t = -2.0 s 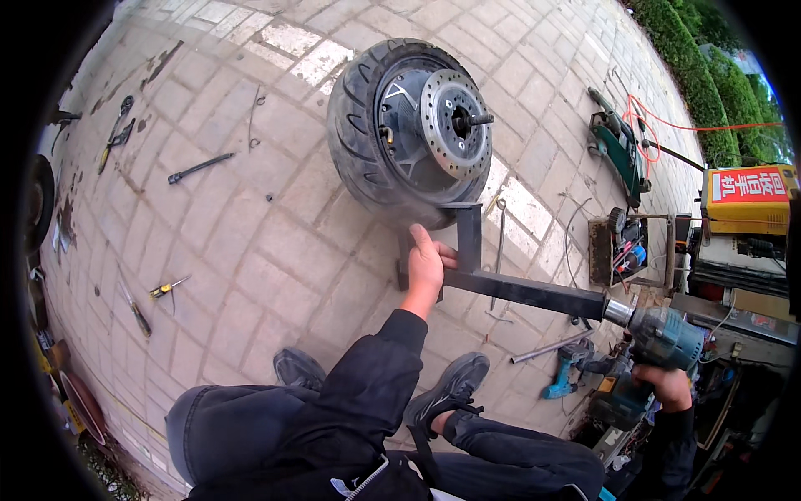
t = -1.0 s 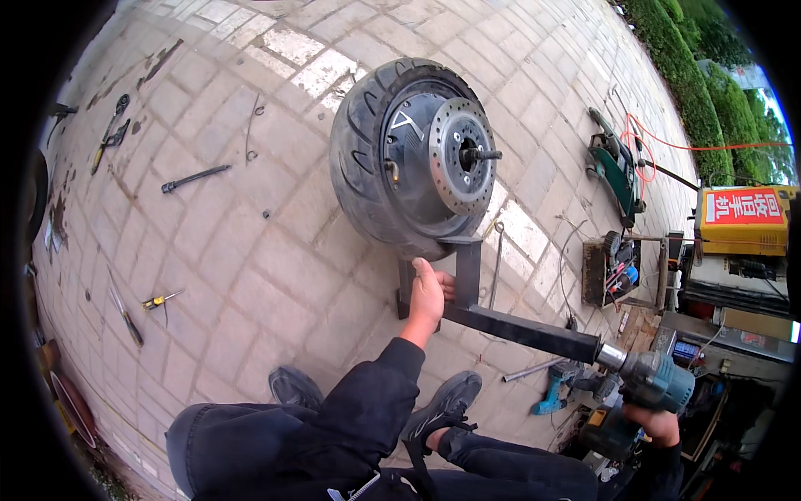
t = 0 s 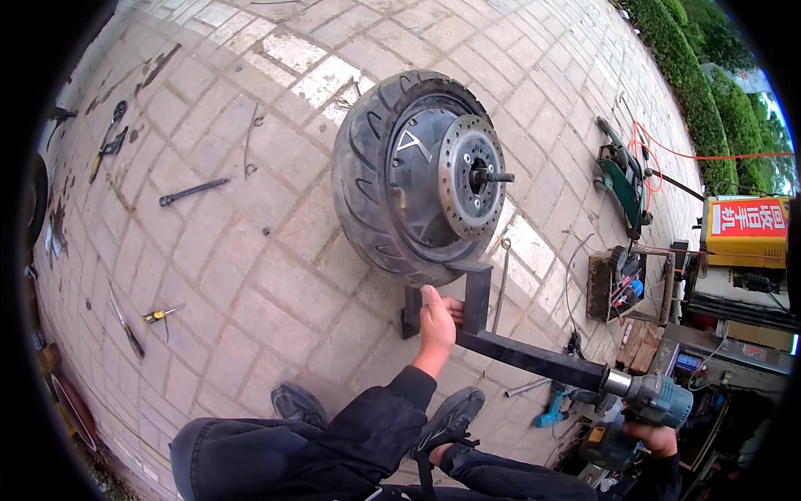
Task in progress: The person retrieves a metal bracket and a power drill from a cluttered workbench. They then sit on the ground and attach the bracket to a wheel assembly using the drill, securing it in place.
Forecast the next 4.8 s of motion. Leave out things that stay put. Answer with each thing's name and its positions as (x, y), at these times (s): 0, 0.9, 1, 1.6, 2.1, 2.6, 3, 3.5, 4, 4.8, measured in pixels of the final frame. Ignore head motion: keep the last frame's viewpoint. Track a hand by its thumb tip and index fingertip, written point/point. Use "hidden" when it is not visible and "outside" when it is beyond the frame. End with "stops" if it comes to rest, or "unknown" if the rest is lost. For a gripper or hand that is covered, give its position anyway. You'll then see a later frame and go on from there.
scooter hub motor wheel with tire: (417, 177) (421, 179) (422, 178) (422, 183) (421, 183) (422, 185) (421, 185) (427, 189) (429, 193) (437, 191)
black metal clamp bracket: (506, 349) (501, 348) (501, 348) (495, 352) (488, 348) (485, 349) (484, 347) (485, 348) (496, 354) (496, 324)
teal cordless impact wrench with socket: (655, 403) (650, 400) (652, 398) (643, 394) (633, 394) (628, 397) (625, 395) (623, 392) (640, 393) (617, 354)
left hand: (424, 286)/(466, 310) (362, 251)/(356, 244) (364, 239)/(350, 228) (399, 235)/(372, 216) (406, 237)/(380, 214) (406, 235)/(379, 214) (393, 223)/(362, 200) (398, 223)/(372, 201) (398, 218)/(381, 198) (404, 206)/(371, 190)
right hand: (625, 435)/(632, 404) (624, 431)/(633, 400) (625, 430)/(633, 399) (619, 426)/(623, 400) (609, 422)/(614, 394) (603, 426)/(611, 396) (600, 423)/(609, 397) (601, 419)/(610, 385) (617, 420)/(626, 392) (604, 377)/(606, 363)

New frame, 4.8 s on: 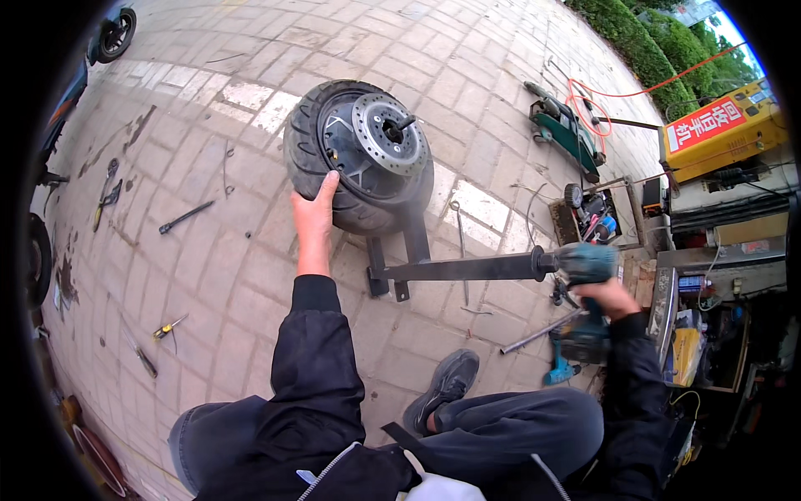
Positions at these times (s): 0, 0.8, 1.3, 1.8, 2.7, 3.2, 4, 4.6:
scooter hub motor wheel with tire: (358, 157) (369, 158) (366, 161) (388, 183) (362, 160) (366, 141) (405, 237) (354, 231)
black metal clamp bracket: (453, 269) (446, 271) (506, 293) (514, 266) (547, 219) (546, 211) (552, 238) (550, 264)
teal cordless impact wrench with socket: (586, 268) (515, 278) stops
left hand: (336, 174)/(316, 176) (345, 190)/(324, 183) (342, 188)/(324, 181) (522, 361)/(537, 349) (296, 154)/(289, 169) (319, 103)/(317, 117) (330, 249)/(364, 249) (261, 254)/(279, 228)
right hand: (579, 292)/(577, 279) (463, 272)/(471, 254) (544, 266)/(541, 264) (591, 247)/(581, 250) (590, 201)/(588, 199) (581, 190)/(572, 189) (594, 236)/(593, 234) (609, 260)/(606, 255)

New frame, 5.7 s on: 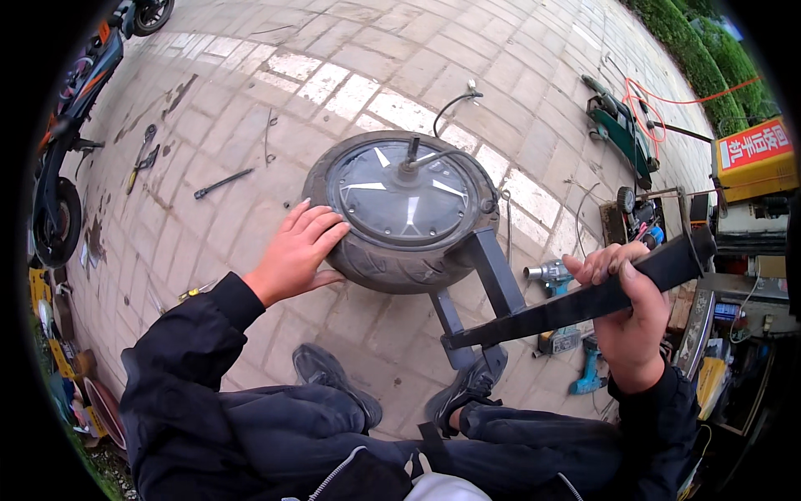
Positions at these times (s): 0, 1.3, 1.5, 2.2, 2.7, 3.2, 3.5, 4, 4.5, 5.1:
black metal clamp bracket: (541, 318) (527, 316) (543, 309) (543, 295) (551, 301) (543, 296) (548, 302) (560, 306) stops
teal cordless impact wrench with socket: (558, 278) (558, 278) (558, 291) (558, 326) (600, 287) (777, 230) (762, 195) (762, 214) stops
left hand: (339, 277)/(348, 226) (542, 340)/(546, 278) (569, 323)/(559, 295) (579, 303)/(560, 290) (583, 308)/(560, 295) (583, 303)/(552, 294) (581, 310)/(553, 298) stops
right hand: (627, 269)/(618, 266) (583, 275)/(581, 272) (581, 274)/(581, 269) (548, 301)/(554, 288) (584, 297)/(587, 285) (758, 282)/(750, 249) (764, 271)/(753, 226) (762, 286)/(749, 228) (760, 280)/(747, 228) (758, 277)/(743, 222)

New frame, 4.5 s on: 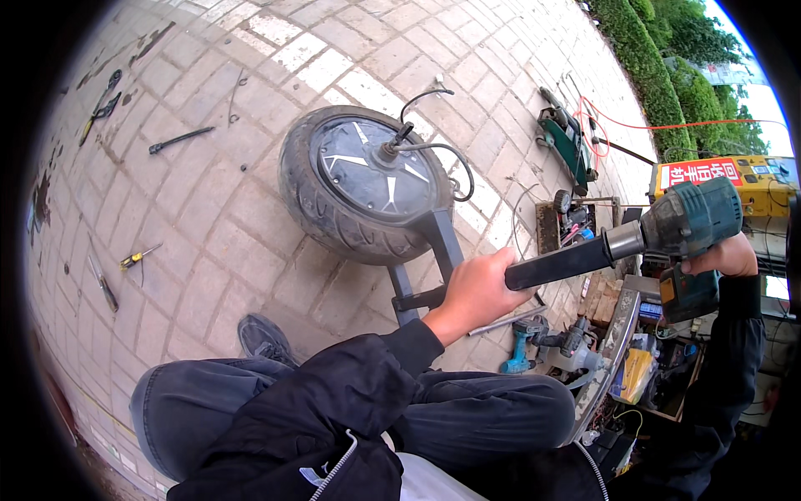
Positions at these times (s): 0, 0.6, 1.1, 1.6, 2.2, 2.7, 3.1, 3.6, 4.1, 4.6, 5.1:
black metal clamp bracket: (512, 278) (511, 279) (511, 279) (512, 279) (512, 282) (509, 294) (480, 309) (478, 320) stops
teal cordless impact wrench with socket: (691, 220) (691, 220) (687, 220) (685, 219) (685, 226) (684, 261) (678, 320) (684, 317) (688, 324) (686, 320) (680, 311)
left hand: (533, 288)/(508, 276) (531, 288)/(506, 277) (533, 287)/(507, 278) (530, 288)/(508, 276) (529, 291)/(507, 276) (524, 302)/(507, 287) (517, 319)/(505, 302) (520, 328)/(509, 311) (518, 321)/(509, 308) (517, 322)/(510, 307) (511, 324)/(506, 307)
right hand: (687, 272)/(677, 233) (685, 270)/(674, 228) (682, 272)/(672, 230) (680, 270)/(669, 227) (676, 276)/(671, 237) (674, 310)/(666, 267) (660, 368)/(656, 325) (666, 361)/(665, 315) (664, 371)/(662, 331) (663, 363)/(664, 330) (664, 361)/(659, 317)

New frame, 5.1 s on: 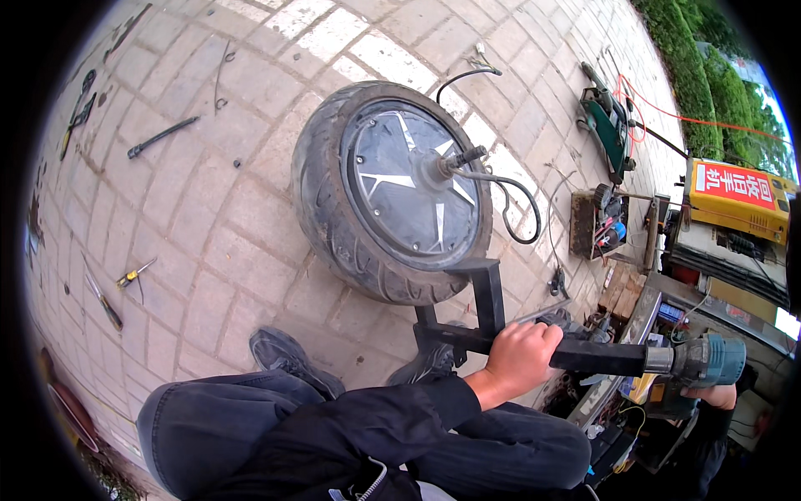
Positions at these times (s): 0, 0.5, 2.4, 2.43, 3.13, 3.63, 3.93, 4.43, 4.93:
scooter hub motor wheel with tire: (392, 192) (391, 191) (401, 219) stops
black metal clamp bracket: (521, 348) (522, 350) (482, 366) (482, 366) (468, 380) (469, 373) (462, 367) (462, 381) (456, 388)
teal cordless impact wrench with socket: (707, 362) (703, 367) (621, 409) (620, 410) (594, 426) (596, 423) (586, 423) (588, 441) (573, 457)
left hand: (550, 356)/(549, 343) (547, 352)/(548, 343) (496, 371)/(504, 364) (495, 371)/(503, 364) (477, 387)/(487, 381) (477, 384)/(485, 373) (470, 380)/(482, 371) (476, 391)/(482, 383) (466, 399)/(474, 392)
right hand: (681, 406)/(687, 360) (676, 411)/(678, 371) (600, 433)/(608, 405) (598, 433)/(605, 406) (576, 440)/(585, 410) (574, 435)/(586, 403) (568, 439)/(580, 406) (568, 446)/(577, 416) (551, 462)/(565, 433)

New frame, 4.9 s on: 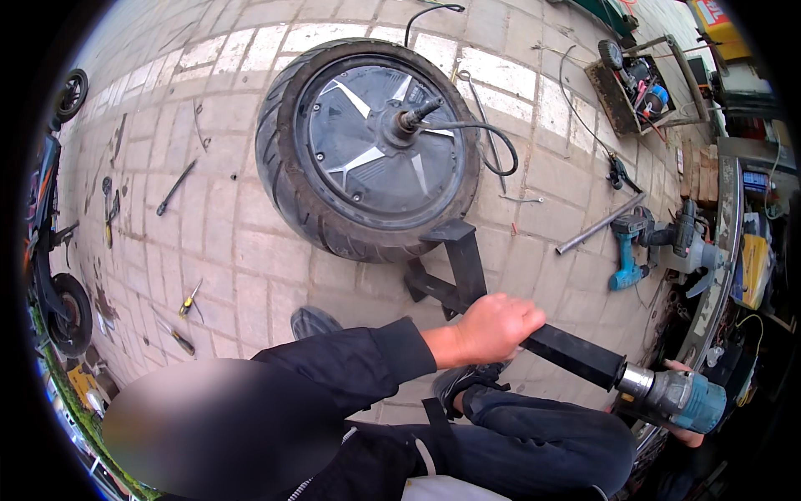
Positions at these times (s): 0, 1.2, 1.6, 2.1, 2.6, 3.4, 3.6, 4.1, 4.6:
right hand: (654, 412)/(671, 365) (659, 422)/(674, 385) (658, 412)/(669, 382) (655, 413)/(671, 368) (642, 418)/(662, 363) (641, 415)/(656, 354) (635, 417)/(660, 358) (638, 414)/(660, 357) (642, 418)/(662, 379)

